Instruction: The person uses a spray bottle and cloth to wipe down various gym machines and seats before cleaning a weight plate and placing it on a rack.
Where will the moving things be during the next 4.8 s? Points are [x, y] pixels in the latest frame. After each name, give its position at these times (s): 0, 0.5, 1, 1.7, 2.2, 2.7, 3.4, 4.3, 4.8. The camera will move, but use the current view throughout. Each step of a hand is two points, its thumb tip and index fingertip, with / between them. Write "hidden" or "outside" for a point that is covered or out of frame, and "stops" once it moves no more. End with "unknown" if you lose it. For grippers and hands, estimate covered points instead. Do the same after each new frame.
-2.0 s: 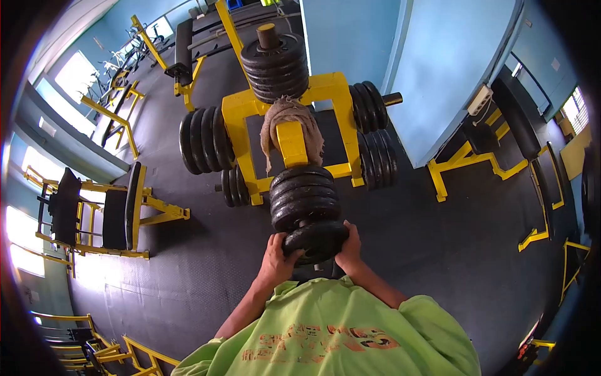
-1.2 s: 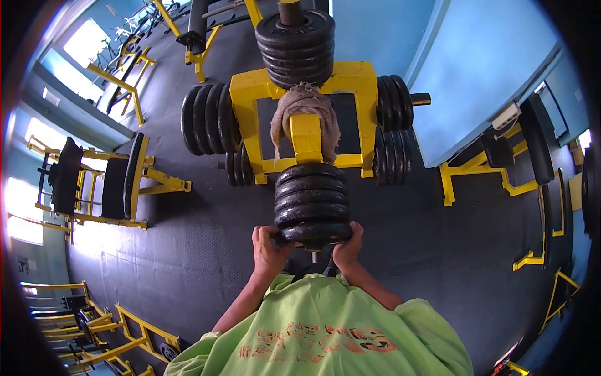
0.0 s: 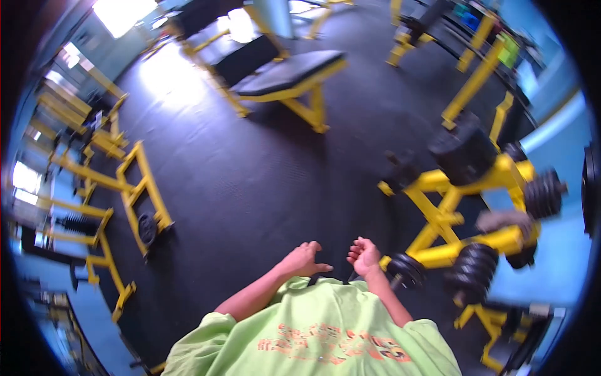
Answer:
blue spray bottle: hidden hidden [90, 126] [90, 126] [90, 126] [90, 126] [90, 126] [73, 144] [68, 142]
left hand: [330, 270]/[317, 249] [222, 209]/[217, 216] [158, 152]/[159, 163] [130, 105]/[130, 113] [115, 94]/[114, 99] [104, 92]/[102, 97] [89, 113]/[87, 120] [71, 142]/[68, 144] [68, 140]/[68, 138]
right hand: [360, 238]/[357, 243] [227, 169]/[229, 173] [153, 127]/[155, 127] [145, 89]/[146, 89] [121, 84]/[122, 84] [118, 82]/[119, 83] [88, 112]/[89, 111] [72, 141]/[74, 141] [68, 137]/[70, 137]

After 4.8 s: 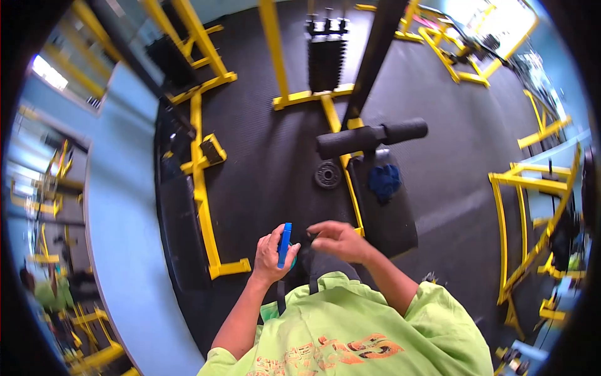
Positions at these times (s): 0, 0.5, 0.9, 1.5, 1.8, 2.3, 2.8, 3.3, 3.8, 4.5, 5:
blue spray bottle: [285, 251] [287, 195] [280, 172] [292, 163] [296, 170] [301, 187] [307, 183] [308, 155] [304, 157] stops
dark blue cloth: [384, 180] [383, 175] [385, 177] [355, 161] [356, 160] [356, 160] [335, 190] [322, 173] [326, 174] [325, 163] [322, 171]
left hand: [296, 247]/[287, 225] [297, 197]/[301, 183] [285, 175]/[294, 167] [299, 165]/[306, 160] [302, 172]/[307, 169] [307, 181]/[308, 182] [314, 181]/[316, 178] [310, 158]/[310, 146] [306, 160]/[304, 146] [298, 175]/[298, 171] [310, 171]/[310, 168]
right hand: [315, 245]/[310, 232] [362, 177]/[382, 172] [359, 175]/[372, 168] [347, 165]/[352, 156] [349, 163]/[353, 155] [349, 164]/[352, 157] [333, 189]/[338, 188] [315, 180]/[319, 173] [322, 179]/[325, 175] [319, 172]/[324, 167] [320, 181]/[320, 174]

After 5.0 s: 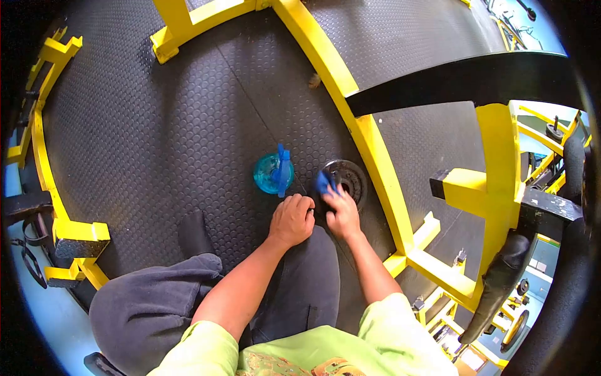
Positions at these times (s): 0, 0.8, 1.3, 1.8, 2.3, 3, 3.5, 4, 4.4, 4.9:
black weight plate: [342, 186] [338, 188] [326, 222] [230, 249] [221, 188] [218, 186] [219, 185] [218, 184] [214, 186] [223, 188]
blue spray bottle: [274, 172] [274, 172] [274, 172] [274, 172] [274, 172] [270, 221] [286, 189] [305, 143] stops
dark blue cloth: [326, 184] [362, 264] [360, 244] [316, 210] [301, 184] [290, 205] [290, 205] [290, 205] [229, 162] [240, 191]
left hand: [311, 212]/[310, 206] [334, 217]/[343, 196] [346, 239]/[323, 209] [248, 246]/[236, 223] [214, 178]/[219, 179] [210, 159]/[211, 166] [211, 161]/[212, 168] [210, 159]/[212, 165] [209, 162]/[211, 167] [227, 161]/[220, 169]
right hand: [332, 212]/[326, 197] [368, 272]/[368, 258] [364, 252]/[371, 233] [318, 208]/[334, 187] [290, 196]/[315, 159] [263, 231]/[246, 208] [279, 182]/[269, 155] [288, 181]/[335, 161] [239, 188]/[237, 151] [239, 187]/[242, 176]

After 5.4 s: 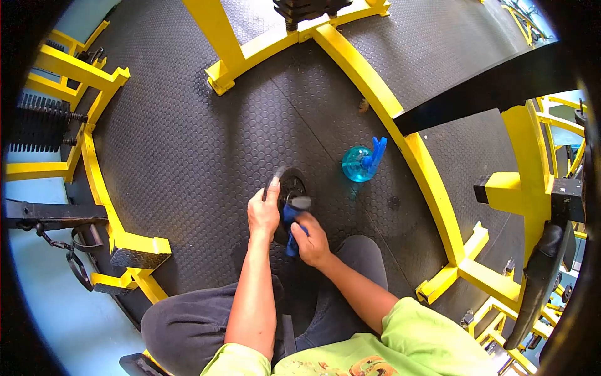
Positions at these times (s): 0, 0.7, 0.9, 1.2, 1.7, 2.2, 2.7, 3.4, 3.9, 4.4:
black weight plate: [286, 203] [296, 203] [297, 195] [283, 207] [291, 208] [287, 211] [288, 219] [281, 221] [296, 218] [297, 215]
dark blue cloth: [295, 224] [308, 203] [303, 167] [286, 174] [311, 240] [317, 188] [286, 229] [314, 221] [328, 208] [328, 208]
left hand: [274, 180]/[276, 194] [284, 178]/[293, 184] [289, 181]/[291, 183] [247, 180]/[288, 178] [297, 193]/[295, 191] [284, 208]/[292, 196] [245, 197]/[291, 193] [291, 207]/[283, 200] [307, 207]/[297, 196] [317, 214]/[293, 187]
right hand: [296, 225]/[291, 215] [313, 190]/[310, 186] [307, 151]/[300, 163] [280, 167]/[281, 163] [306, 257]/[301, 232] [322, 148]/[291, 165] [275, 256]/[276, 237] [324, 239]/[314, 234] unknown

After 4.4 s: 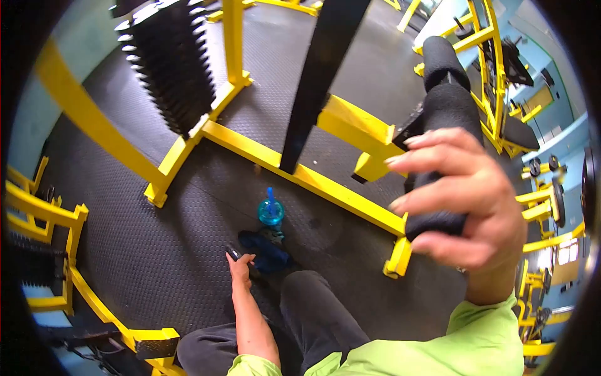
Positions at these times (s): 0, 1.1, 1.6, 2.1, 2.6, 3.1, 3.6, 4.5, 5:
black weight plate: [242, 264] hidden [568, 261] [565, 190] [537, 133] [533, 116] [542, 137] [553, 178] [558, 196]
right hand: [427, 247]/[412, 206] [543, 304]/[539, 312] [573, 256]/[566, 273] [567, 186]/[563, 193] [537, 128]/[530, 140] [539, 120]/[533, 126] [548, 143]/[543, 147] [554, 186]/[550, 188] [558, 204]/[555, 205]

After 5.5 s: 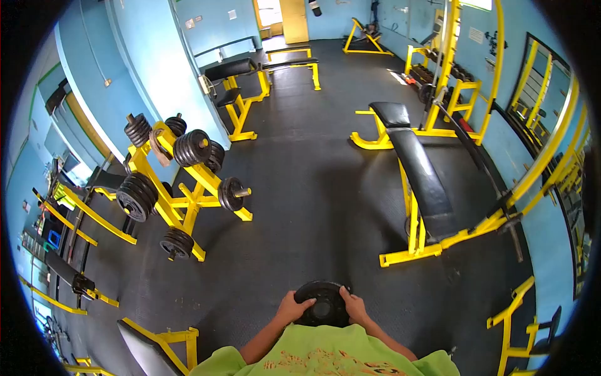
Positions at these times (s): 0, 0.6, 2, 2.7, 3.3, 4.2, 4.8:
black weight plate: [322, 306] [283, 196] [206, 142] [202, 142] [202, 142] [199, 140] [203, 144]
left hand: [314, 300]/[298, 296] [272, 193]/[261, 201] [205, 143]/[195, 149] [202, 148]/[192, 149] [202, 150]/[192, 152] [200, 144]/[185, 145] [206, 148]/[186, 153]
right hand: [344, 288]/[341, 298] [292, 179]/[291, 190] [207, 134]/[206, 141] [205, 134]/[210, 138] [205, 132]/[209, 134] [204, 133]/[204, 135] [214, 135]/[213, 137]

